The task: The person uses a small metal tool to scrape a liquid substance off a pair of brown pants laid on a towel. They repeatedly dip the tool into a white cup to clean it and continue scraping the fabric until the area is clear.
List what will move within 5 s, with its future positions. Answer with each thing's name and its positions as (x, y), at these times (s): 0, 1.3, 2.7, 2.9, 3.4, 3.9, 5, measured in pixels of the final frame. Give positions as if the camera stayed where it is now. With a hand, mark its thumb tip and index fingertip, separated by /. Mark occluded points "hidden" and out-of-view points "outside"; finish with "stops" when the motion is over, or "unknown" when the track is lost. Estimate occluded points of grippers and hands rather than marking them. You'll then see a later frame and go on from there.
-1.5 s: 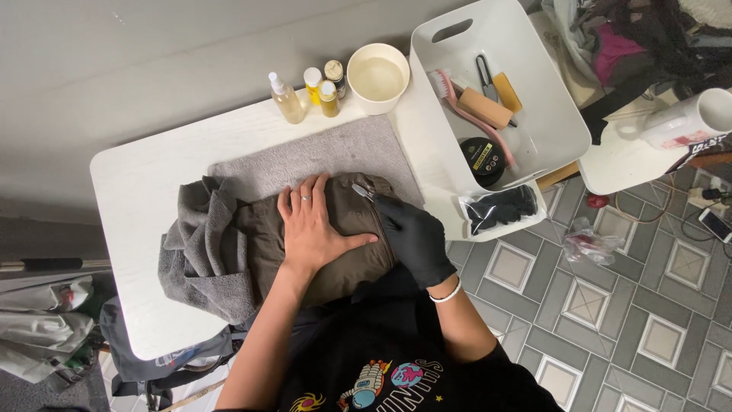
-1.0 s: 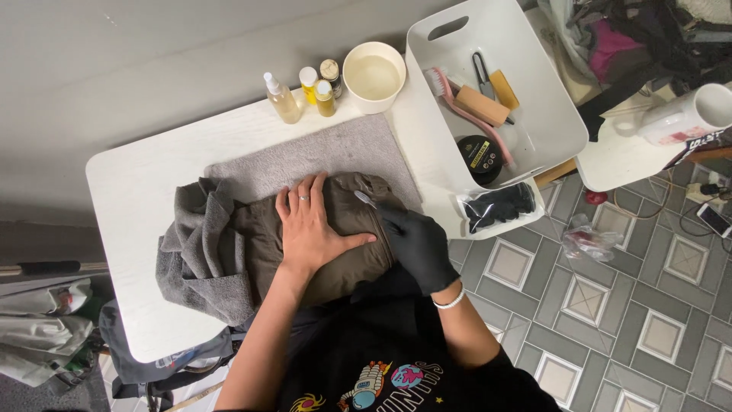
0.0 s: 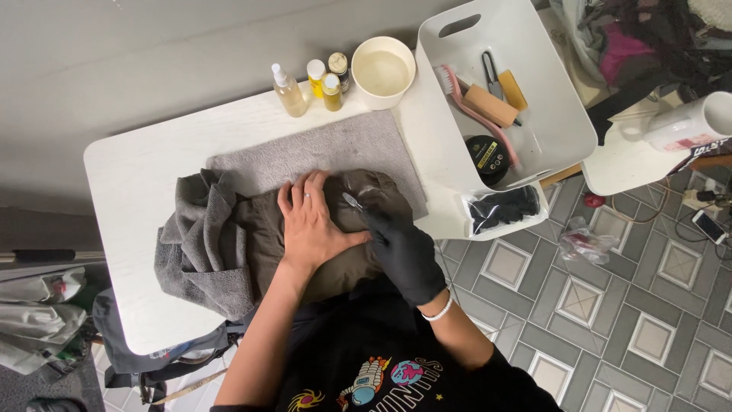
small clear-handled brush tool: (359, 207) (367, 214) (378, 212) (363, 183) (383, 204) (393, 211) (386, 170)
left hand: (372, 241)/(326, 173) (372, 240)/(327, 180) (375, 242)/(330, 177) (370, 242)/(330, 179) (376, 242)/(336, 179) (375, 243)/(334, 177) (244, 187)/(171, 167)
right hand: (362, 230)/(376, 203) (375, 240)/(373, 225) (382, 242)/(383, 217) (369, 227)/(375, 197) (388, 234)/(388, 221) (397, 236)/(409, 239) (395, 195)/(391, 175)

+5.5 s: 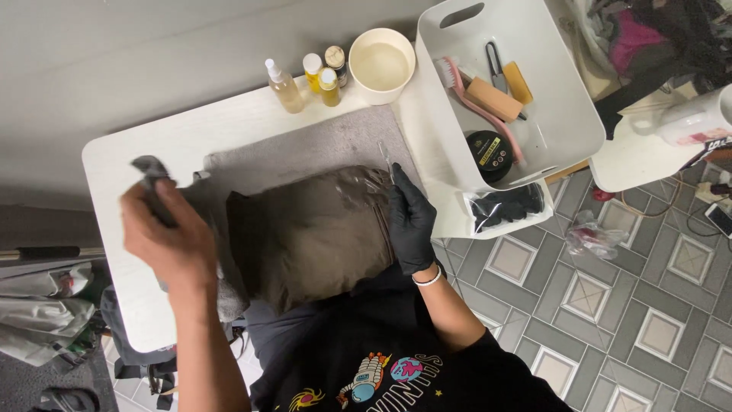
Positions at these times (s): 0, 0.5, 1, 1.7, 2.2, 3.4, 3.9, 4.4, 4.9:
dark grey cloth: (200, 217) (257, 224) (255, 224) (245, 226) (241, 226) (246, 230) (248, 230) (232, 229) (228, 235)
left hand: (157, 186)/(156, 190) (378, 207)/(379, 198) (373, 190)/(366, 192) (358, 172)/(353, 173) (346, 164)/(344, 167) (351, 171)/(349, 173) (375, 200)/(376, 200) (322, 163)/(321, 164) (342, 213)/(339, 210)

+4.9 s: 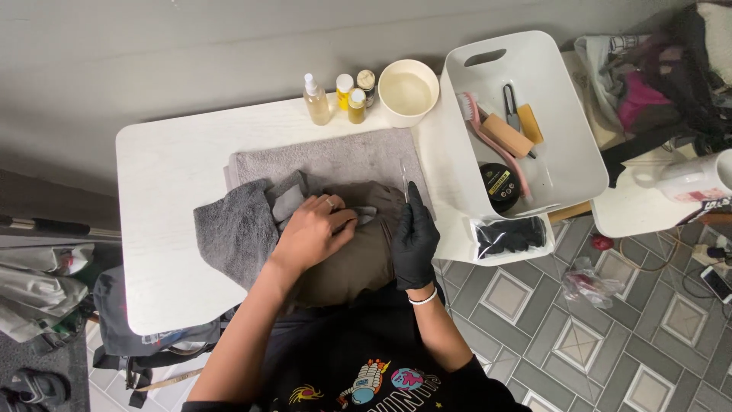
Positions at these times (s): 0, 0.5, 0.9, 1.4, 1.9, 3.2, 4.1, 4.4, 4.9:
small clear-handled brush tool: (405, 182) (406, 183) (410, 182) (392, 170) (402, 157) (379, 163) stops
dark grey cloth: (249, 227) (193, 240) (166, 261) stops
folded brown pants: (341, 246) (341, 246) (341, 246) (314, 242) (314, 247) (307, 255) stops
left hand: (356, 222)/(353, 219) (251, 238)/(236, 228) (237, 231)/(200, 206) (338, 253)/(298, 209) (318, 251)/(286, 211) (265, 215)/(249, 216) (292, 244)/(284, 232) (293, 246)/(282, 234) (292, 239)/(275, 220)
right hand: (404, 206)/(410, 186) (404, 205)/(410, 186) (412, 207)/(417, 188) (399, 195)/(400, 175) (408, 181)/(406, 157) (393, 186)/(389, 167) stops

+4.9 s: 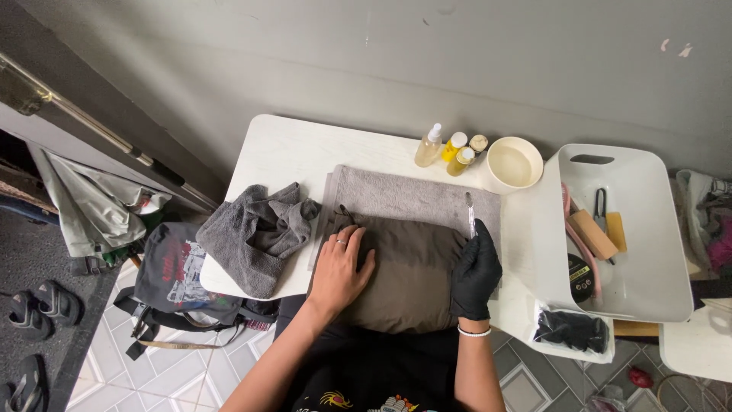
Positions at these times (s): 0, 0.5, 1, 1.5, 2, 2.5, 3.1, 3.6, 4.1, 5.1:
small clear-handled brush tool: (471, 214) (471, 215) (471, 214) (486, 214) (527, 183) (511, 172) (510, 172) (515, 174) (427, 256) (390, 269)
folded brown pants: (391, 272) (391, 273) (391, 273) (390, 272) (400, 272) (401, 273) (401, 271) (406, 270) (397, 271) (399, 272)
left hand: (371, 253)/(363, 230) (370, 253)/(364, 233) (370, 253)/(364, 231) (395, 254)/(384, 226) (412, 278)/(407, 237) (407, 272)/(397, 238) (407, 270)/(396, 237) (379, 262)/(378, 243) (340, 274)/(333, 260) (369, 301)/(358, 242)
right hand: (477, 239)/(479, 223) (477, 239)/(479, 222) (478, 240)/(478, 222) (487, 240)/(492, 220) (530, 207)/(532, 190) (513, 181)/(519, 165) (511, 184)/(514, 171) (526, 191)/(522, 175) (443, 281)/(436, 266) (400, 295)/(398, 272)

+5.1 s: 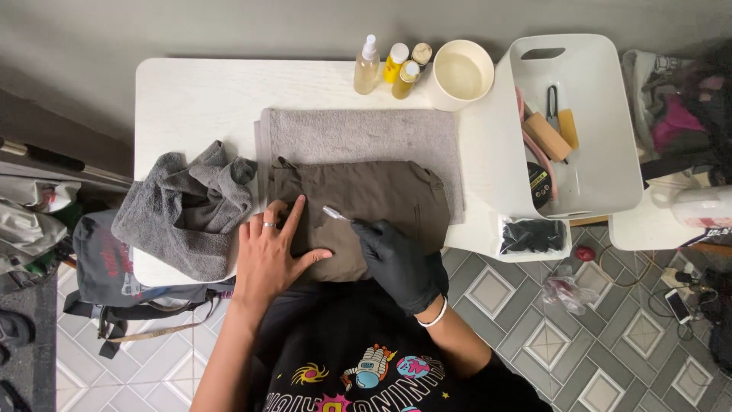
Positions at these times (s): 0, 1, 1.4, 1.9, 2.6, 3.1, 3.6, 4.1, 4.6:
small clear-handled brush tool: (345, 219) (343, 217) (337, 215) (325, 234) (343, 223) (357, 219) (353, 224) stops
left hand: (329, 257)/(303, 198) (324, 264)/(295, 195) (323, 264)/(291, 195) (323, 266)/(291, 192) (322, 264)/(291, 192) (322, 267)/(300, 190) (315, 266)/(311, 192) stops
right hand: (361, 243)/(354, 220) (358, 234)/(353, 218) (353, 236)/(347, 215) (340, 237)/(350, 256) (358, 239)/(355, 224) (369, 237)/(366, 227) (372, 247)/(362, 227) (367, 244)/(362, 234) (371, 238)/(364, 225)

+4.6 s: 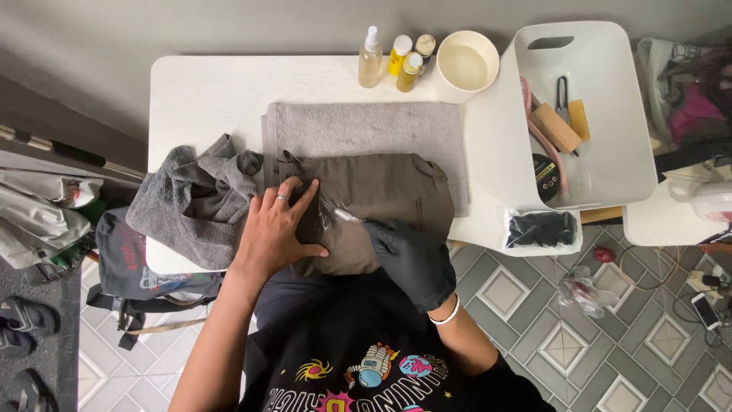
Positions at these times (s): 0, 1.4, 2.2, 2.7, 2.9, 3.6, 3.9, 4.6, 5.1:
small clear-handled brush tool: (357, 220) (332, 223) (361, 216) (357, 215) (350, 224) (362, 212) (336, 230) (348, 230) (332, 240)
left hand: (319, 260)/(315, 185) (319, 260)/(314, 183) (319, 260)/(313, 182) (324, 260)/(302, 189) (324, 261)/(301, 191) (307, 264)/(284, 244) (308, 276)/(290, 260) (311, 239)/(322, 246) (301, 238)/(319, 233)
right hand: (372, 230)/(366, 218) (339, 234)/(339, 234) (372, 226)/(371, 218) (371, 239)/(366, 216) (369, 237)/(365, 231) (376, 233)/(376, 219) (351, 250)/(347, 228) (363, 254)/(359, 233) (344, 261)/(341, 238)

